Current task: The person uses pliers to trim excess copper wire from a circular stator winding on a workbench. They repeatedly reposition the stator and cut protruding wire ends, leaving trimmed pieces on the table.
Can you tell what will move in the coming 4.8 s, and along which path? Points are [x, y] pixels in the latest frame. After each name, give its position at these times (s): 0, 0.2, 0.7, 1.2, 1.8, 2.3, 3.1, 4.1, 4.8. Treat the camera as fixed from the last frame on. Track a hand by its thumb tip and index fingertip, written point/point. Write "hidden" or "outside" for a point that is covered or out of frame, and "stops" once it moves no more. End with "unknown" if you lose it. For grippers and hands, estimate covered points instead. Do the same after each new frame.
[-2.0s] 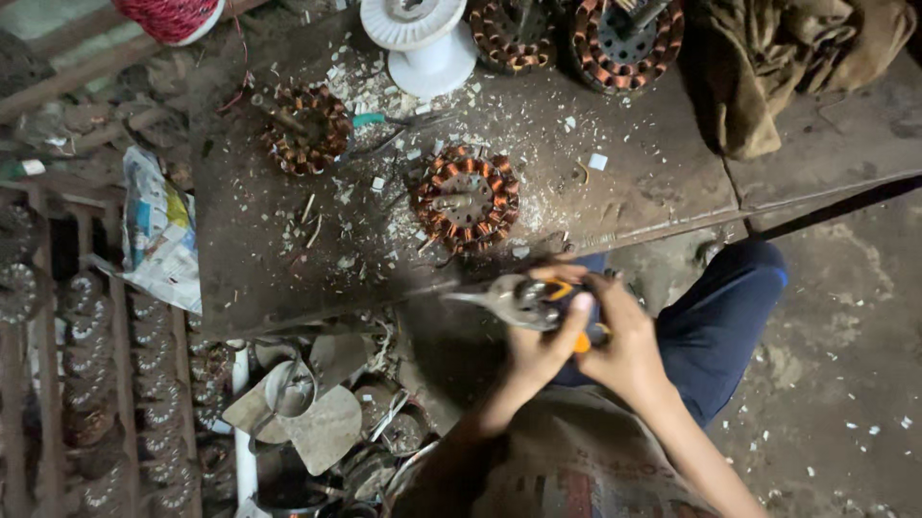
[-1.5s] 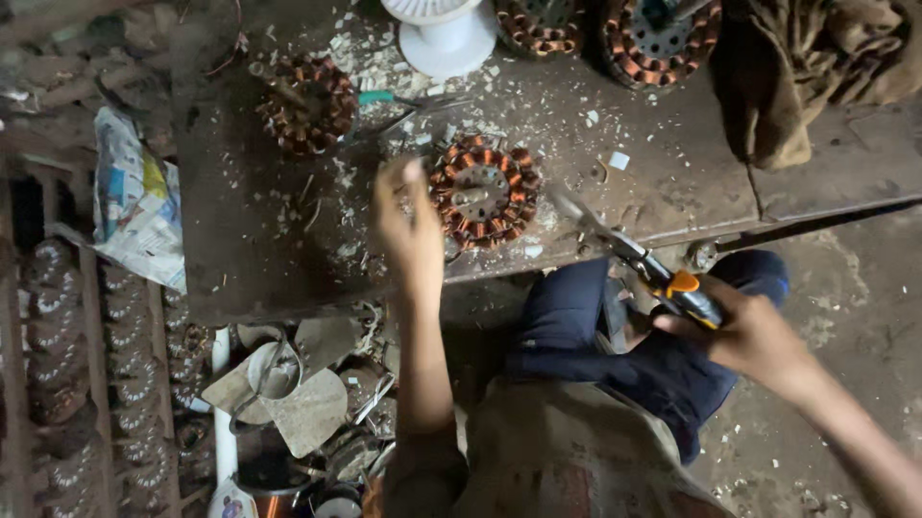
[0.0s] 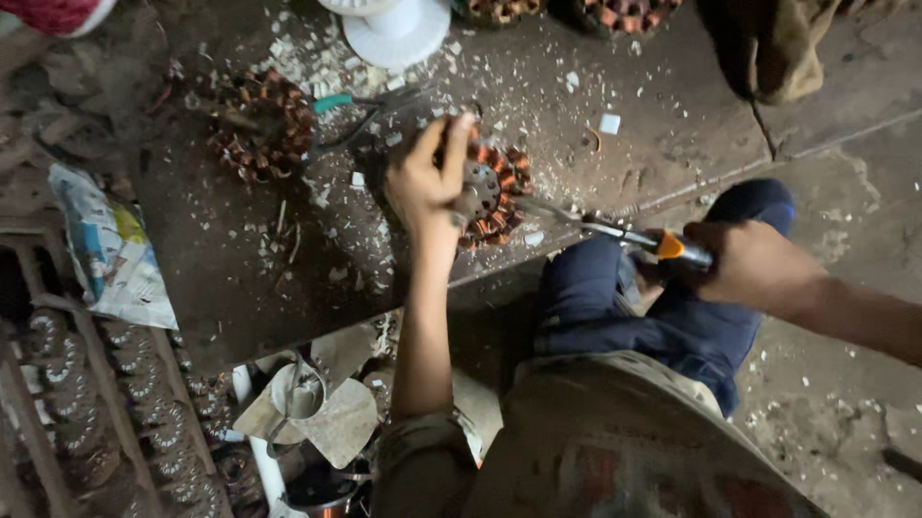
metal snips with orange and black handles: [637, 239] [635, 240] [657, 248] [622, 213] [617, 225] [634, 236] [644, 263] [653, 246] [664, 270]
copper-wound stator with shaft: [477, 191] [486, 187] [484, 192] [487, 180] [475, 170] [489, 188] [486, 194] [489, 197] [489, 210]
left hand: [463, 120]/[461, 127] [477, 113]/[470, 112] [477, 121]/[469, 122] [478, 110]/[471, 110] [451, 109]/[453, 113] [485, 118]/[472, 113] [504, 132]/[492, 122] [514, 140]/[499, 131] [507, 149]/[499, 140]
right hand: [695, 283]/[686, 236] [668, 278]/[651, 245] [717, 300]/[714, 268] [691, 260]/[676, 236] [703, 276]/[676, 233] [702, 282]/[687, 253] [690, 308]/[690, 286] [688, 290]/[684, 263] [719, 311]/[713, 275]

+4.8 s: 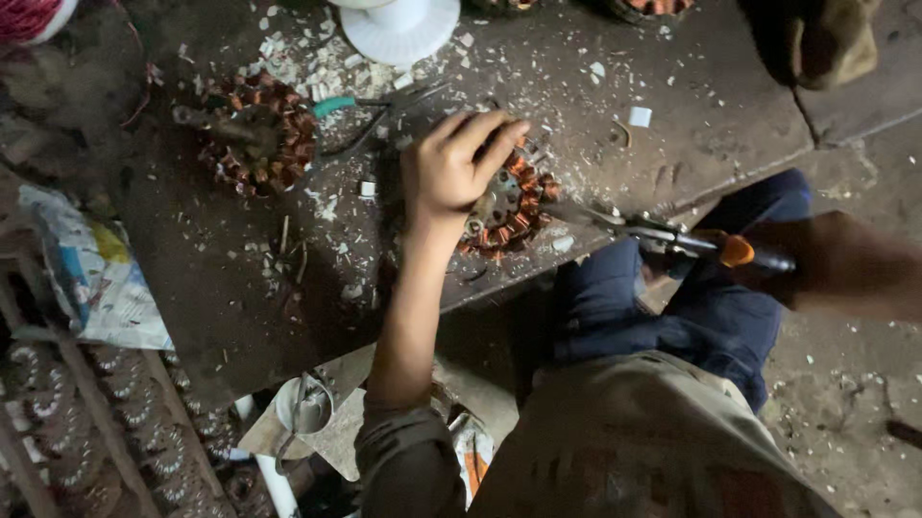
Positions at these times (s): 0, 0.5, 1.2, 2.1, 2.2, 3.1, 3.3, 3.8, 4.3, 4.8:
metal snips with orange and black handles: [684, 242] [642, 221] [644, 213] [648, 226] [646, 230] [685, 221] [735, 188] [781, 252] [750, 279] [813, 261]
copper-wound stator with shaft: [501, 197] [500, 187] [497, 176] [460, 167] [445, 178] [237, 162] stops
copper-wound stator with shaft and blue wire: [651, 6] [651, 6] [651, 6] [651, 6] [651, 6] [651, 6] [651, 6] outside outside outside
left hand: [518, 125]/[506, 115] [530, 117]/[509, 106] [543, 117]/[518, 106] [468, 166]/[429, 136] [441, 206]/[418, 184] [469, 261]/[471, 243] [624, 5]/outside outside outside [694, 23]/outside
right hand: [747, 283]/[737, 244] [712, 264]/[688, 211] [704, 259]/[695, 206] [661, 282]/[660, 248] [660, 286]/[662, 254] [664, 298]/[667, 266] [685, 276]/[681, 261] [743, 313]/[763, 287] [723, 335]/[732, 302] [711, 311]/[731, 262]

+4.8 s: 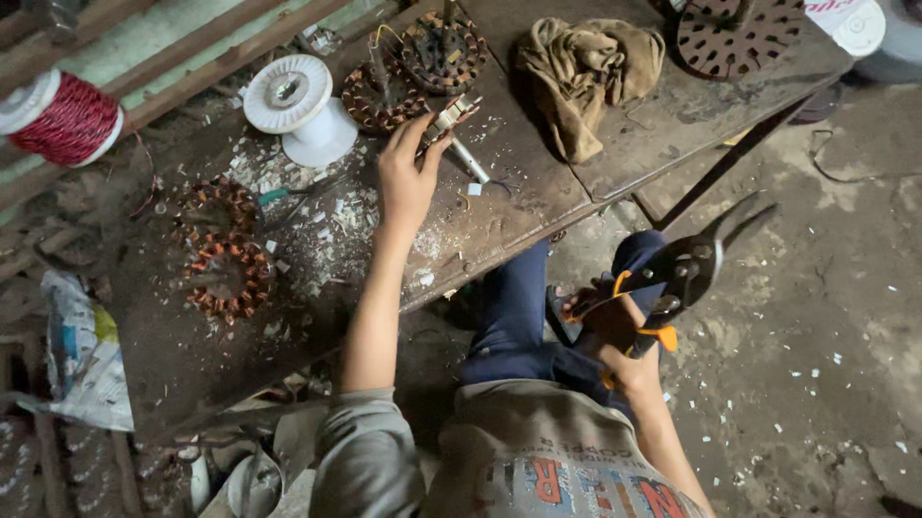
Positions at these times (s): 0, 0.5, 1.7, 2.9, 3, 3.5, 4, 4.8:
metal snips with orange and black handles: [666, 292] [649, 267] [730, 34] outside outside outside outside outside
copper-wound stator with shaft and blue wire: [447, 125] [413, 118] [522, 61] [506, 89] [513, 78] [510, 108] [498, 131] [491, 142]
left hand: [446, 136]/[430, 112] [355, 151]/[370, 162] [517, 23]/[511, 21] [452, 30]/[486, 35] [452, 31]/[491, 29] [446, 60]/[453, 71] [443, 81]/[460, 82] [460, 75]/[464, 98]
right hand: [603, 349]/[609, 305] [585, 319]/[593, 295] [730, 61]/[700, 104] outside outside outside outside outside

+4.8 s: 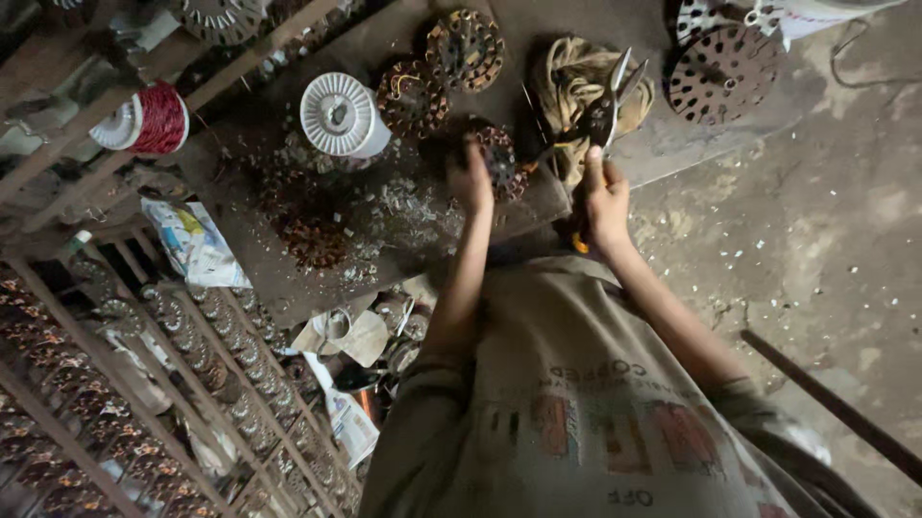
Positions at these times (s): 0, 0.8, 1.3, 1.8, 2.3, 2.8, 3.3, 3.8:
metal snips with orange and black handles: [591, 132] [626, 240] [583, 223] [581, 253] [575, 242] [582, 232] stops
copper-wound stator with shaft and blue wire: [493, 160] [504, 173] [504, 173] [504, 173] [510, 169] [502, 176] stops
left hand: [469, 141]/[472, 146] [569, 236]/[554, 220] [608, 215]/[596, 218] [467, 170]/[460, 165] [512, 125]/[508, 134] [486, 129]/[483, 136] [481, 129]/[486, 146] [482, 132]/[481, 144]
right hand: [595, 148]/[585, 178] [620, 286]/[626, 264] [610, 259]/[622, 222] [604, 294]/[606, 279] [600, 289]/[598, 282] [604, 254]/[615, 240] [605, 254]/[616, 238] [612, 259]/[621, 245]

